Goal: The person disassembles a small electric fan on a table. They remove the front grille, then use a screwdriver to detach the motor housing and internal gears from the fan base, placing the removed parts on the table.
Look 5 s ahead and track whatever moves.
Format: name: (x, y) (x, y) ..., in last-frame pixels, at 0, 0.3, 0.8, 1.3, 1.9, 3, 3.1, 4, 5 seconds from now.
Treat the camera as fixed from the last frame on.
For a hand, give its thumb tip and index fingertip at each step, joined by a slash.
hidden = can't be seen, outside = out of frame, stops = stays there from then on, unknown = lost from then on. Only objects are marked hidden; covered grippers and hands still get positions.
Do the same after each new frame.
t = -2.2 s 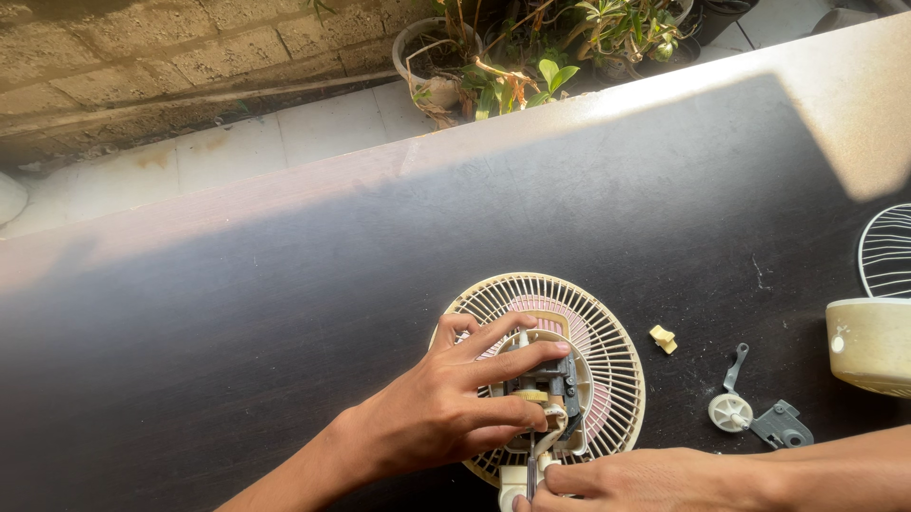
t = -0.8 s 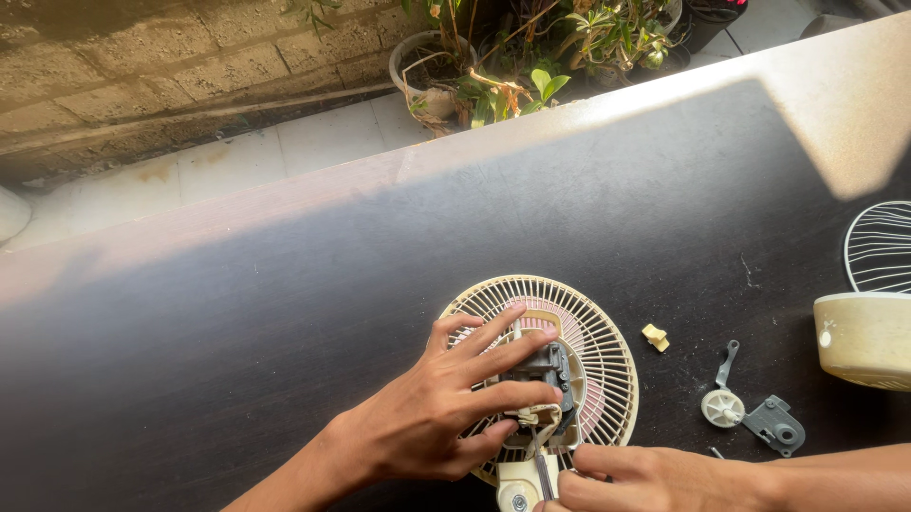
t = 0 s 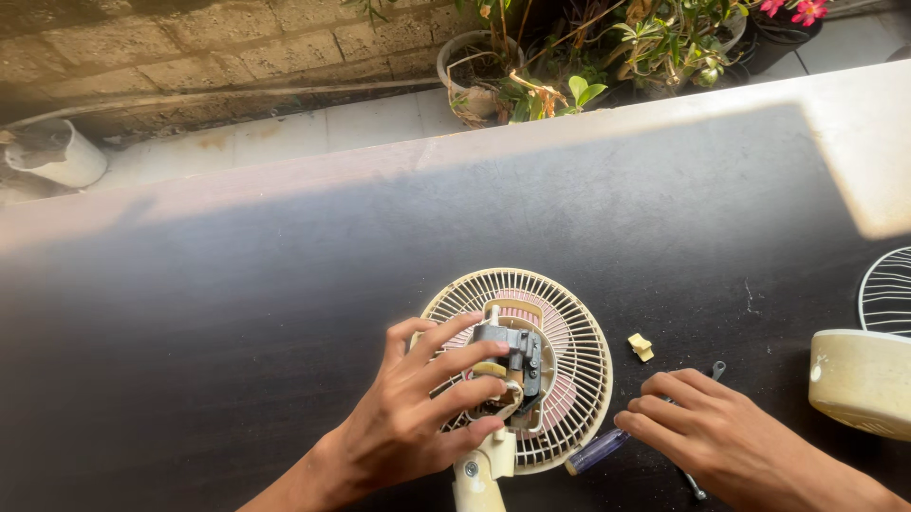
cream fan head with grille and exposed motor: (514, 367) (517, 372) (529, 379) (571, 384) (549, 387) (514, 379) stops
white gear with grey link arm: (716, 374) (716, 374) (716, 374) (716, 374) (716, 374) (620, 377) (609, 366) (552, 381) (528, 409)
left hand: (501, 421)/(492, 393) (488, 403)/(483, 387) (496, 403)/(479, 358) (533, 385)/(529, 344) (489, 371)/(509, 325) (591, 428)/(592, 373) (580, 404)/(585, 361) (525, 416)/(528, 374) (518, 457)/(510, 413)
right hand: (653, 449)/(622, 417) (653, 464)/(615, 435) (711, 342)/(700, 319) (681, 374)/(663, 345) (696, 418)/(663, 376) (635, 410)/(613, 387) (625, 387)/(602, 363) (586, 393)/(565, 361) (551, 428)/(542, 408)

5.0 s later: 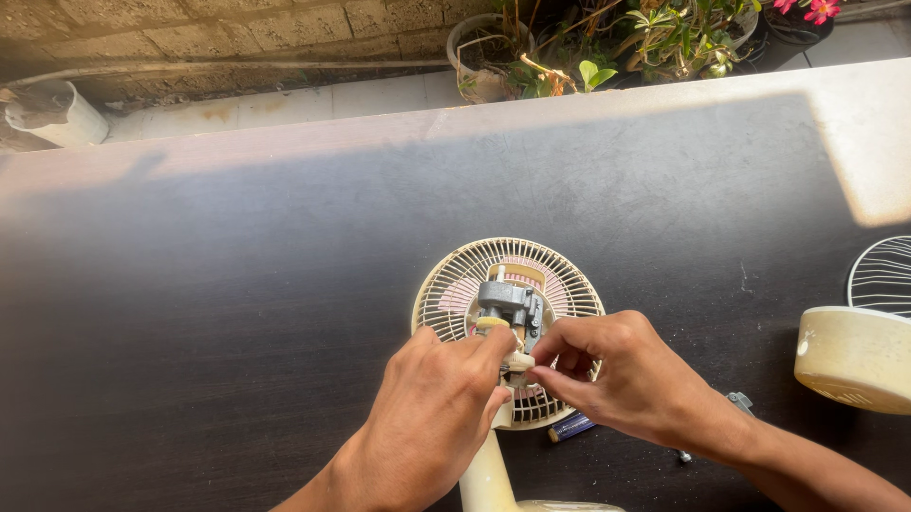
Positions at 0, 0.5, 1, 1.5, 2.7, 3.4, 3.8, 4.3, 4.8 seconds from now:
white gear with grey link arm: (518, 363) (524, 360) (530, 358) (530, 364) (531, 379) (525, 374) (553, 351) (546, 381) (550, 365)
left hand: (506, 401)/(501, 359) (512, 393)/(506, 352) (513, 383)/(507, 351) (519, 383)/(496, 344) (505, 361)/(493, 364) (502, 358)/(496, 342) (506, 395)/(506, 339) (505, 373)/(507, 337) (525, 362)/(513, 337)
right hand: (539, 377)/(532, 359) (543, 375)/(540, 359) (546, 368)/(548, 350) (549, 369)/(553, 338) (531, 380)/(541, 350) (533, 379)/(538, 360) (561, 351)/(557, 327) (562, 381)/(554, 369) (562, 364)/(550, 348)

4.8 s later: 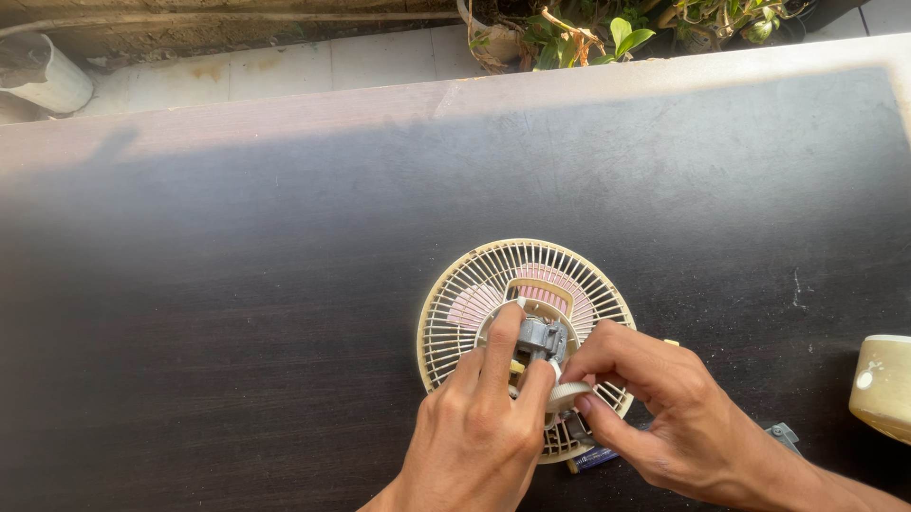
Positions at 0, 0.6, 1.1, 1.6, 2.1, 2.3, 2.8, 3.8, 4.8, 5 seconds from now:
white gear with grey link arm: (567, 394) (550, 410) (542, 404) (541, 402) (541, 401) (540, 400) (546, 403) (564, 401) (554, 390) (554, 390)
left hand: (540, 399)/(528, 370) (520, 419)/(497, 319) (521, 426)/(503, 323) (506, 431)/(509, 326) (510, 438)/(515, 326) (522, 416)/(515, 324) (536, 423)/(521, 326) (537, 423)/(572, 355) (542, 458)/(535, 313) (526, 457)/(532, 312)
right hand: (583, 408)/(571, 390) (567, 417)/(563, 394) (553, 407)/(566, 382) (549, 408)/(563, 390) (546, 405)/(569, 387) (547, 409)/(565, 392) (557, 423)/(567, 395) (585, 465)/(597, 417) (599, 459)/(605, 425) (595, 469)/(595, 432)

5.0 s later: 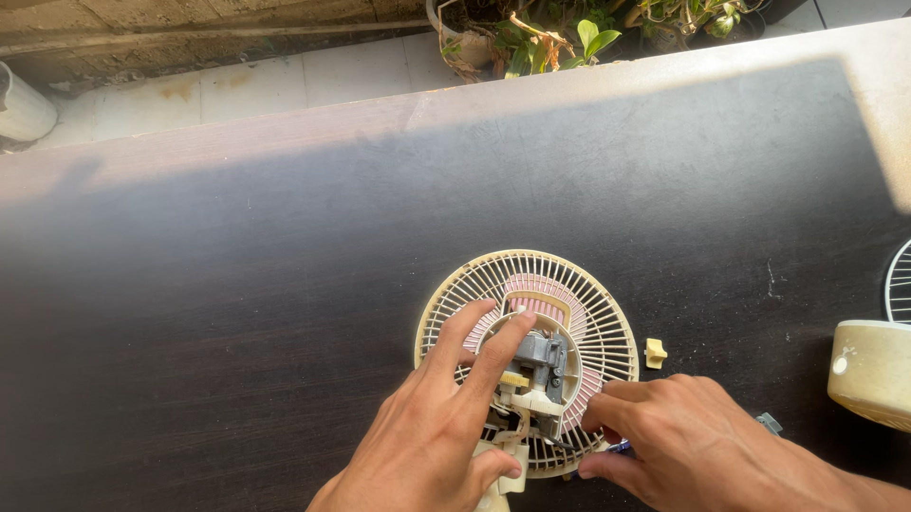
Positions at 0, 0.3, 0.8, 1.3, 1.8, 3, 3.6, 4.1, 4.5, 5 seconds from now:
cream fan head with grille and exposed motor: (531, 364) (531, 364) (541, 369) (541, 369) (541, 369) (541, 369) (541, 369) (541, 369) (533, 366) (543, 399)
cream and pink fan base with stem: (495, 496) (495, 496) (495, 496) (495, 496) (495, 496) (495, 496) (495, 496) (495, 496) outside outside
purple-handled screwdriver: (619, 448) (619, 448) (619, 448) (619, 448) (626, 494) outside (567, 489) (481, 447) (464, 436) (449, 454)
left hand: (523, 473)/(519, 326) (514, 454)/(520, 338) (506, 455)/(501, 344) (563, 487)/(570, 357) (544, 415)/(562, 340) (530, 495)/(491, 469) outside/(507, 501) (445, 499)/(429, 497) (505, 486)/(484, 439) outside/(454, 486)
right hand: (592, 478)/(590, 439) (570, 471)/(573, 455) (635, 449)/(640, 414) (689, 447)/(682, 395) (672, 485)/(650, 460) outside outside (612, 409)/(576, 321) (585, 407)/(569, 316) (611, 453)/(607, 412)

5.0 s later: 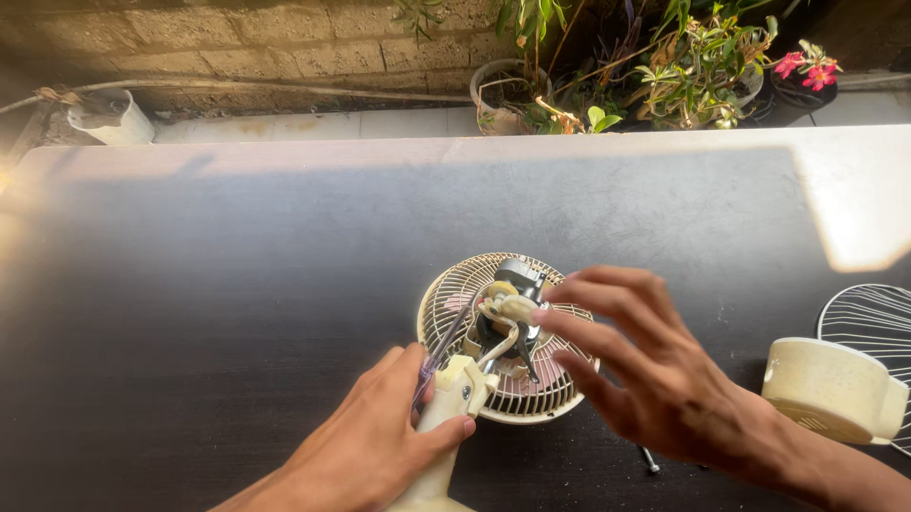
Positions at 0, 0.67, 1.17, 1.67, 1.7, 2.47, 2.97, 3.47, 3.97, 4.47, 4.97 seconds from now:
cream fan head with grille and exposed motor: (508, 331) (517, 337) (517, 337) (517, 337) (517, 337) (517, 337) (524, 339) (528, 335) (553, 353) (549, 366) (588, 336)
cream and pink fan base with stem: (433, 472) outside outside (360, 480) (355, 476) (343, 451) (417, 406) stops
purple-handled screwdriver: (433, 370) (468, 389) (484, 396) (601, 346) (591, 341) (541, 306) (535, 303) (552, 290) (643, 291) (640, 318) (773, 280)
left hand: (477, 425)/(432, 401) (487, 455)/(451, 410) (488, 489)/(452, 403) (426, 445)/(432, 383) (423, 441)/(427, 384) (479, 433)/(459, 341) (477, 397)/(428, 293) (476, 371)/(440, 301) (530, 381)/(475, 332) (561, 353)/(496, 298) (598, 319)/(551, 264)
right hand: (550, 365)/(542, 310) (541, 384)/(520, 348) (538, 374)/(514, 359) (591, 351)/(597, 354) (585, 354)/(595, 353) (545, 321)/(535, 297) (539, 320)/(530, 294) (552, 309)/(553, 291) (627, 324)/(622, 300) (629, 358)/(623, 351) (758, 318)/(732, 293)

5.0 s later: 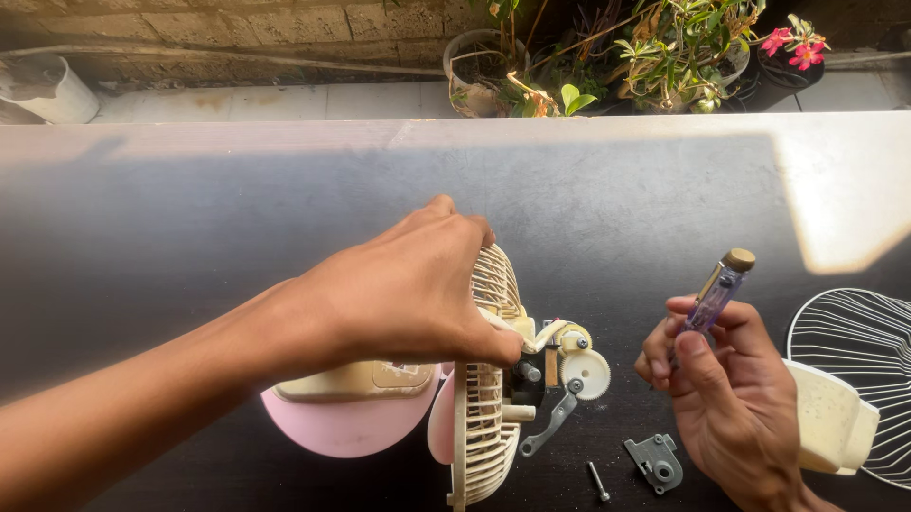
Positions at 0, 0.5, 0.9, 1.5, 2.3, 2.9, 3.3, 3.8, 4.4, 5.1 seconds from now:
cream fan head with grille and exposed motor: (494, 374) (499, 370) (496, 374) (500, 385) (450, 385) (417, 437) (420, 450) (420, 457) (429, 476) (423, 480)
purple-handled screwdriver: (710, 304) (719, 367) (600, 458) (597, 446) (622, 345) (601, 355) (586, 361) (661, 434) (616, 496) (637, 448)
white gear with grey link arm: (582, 377) (582, 377) (568, 395) (552, 406) (526, 422) stops
long silver screw: (598, 481) (598, 481) (598, 481) (598, 481) (598, 481) (598, 481) (598, 481) (598, 481) (595, 475) (591, 446)
left hand: (505, 355)/(468, 282) (518, 350)/(492, 252) (517, 359)/(490, 254) (518, 363)/(500, 258) (438, 359)/(415, 254) (384, 435)/(346, 328) (375, 471)/(342, 357) (368, 493)/(322, 380) (400, 496)/(361, 367) outside/(354, 384)
right hand: (693, 346)/(669, 314) (691, 394)/(694, 340) (568, 450)/(563, 409) (556, 432)/(549, 408) (581, 360)/(566, 324) (571, 363)/(555, 332) (583, 374)/(579, 346) (651, 479)/(642, 410) (598, 508)/(616, 502) (606, 462)/(607, 452)

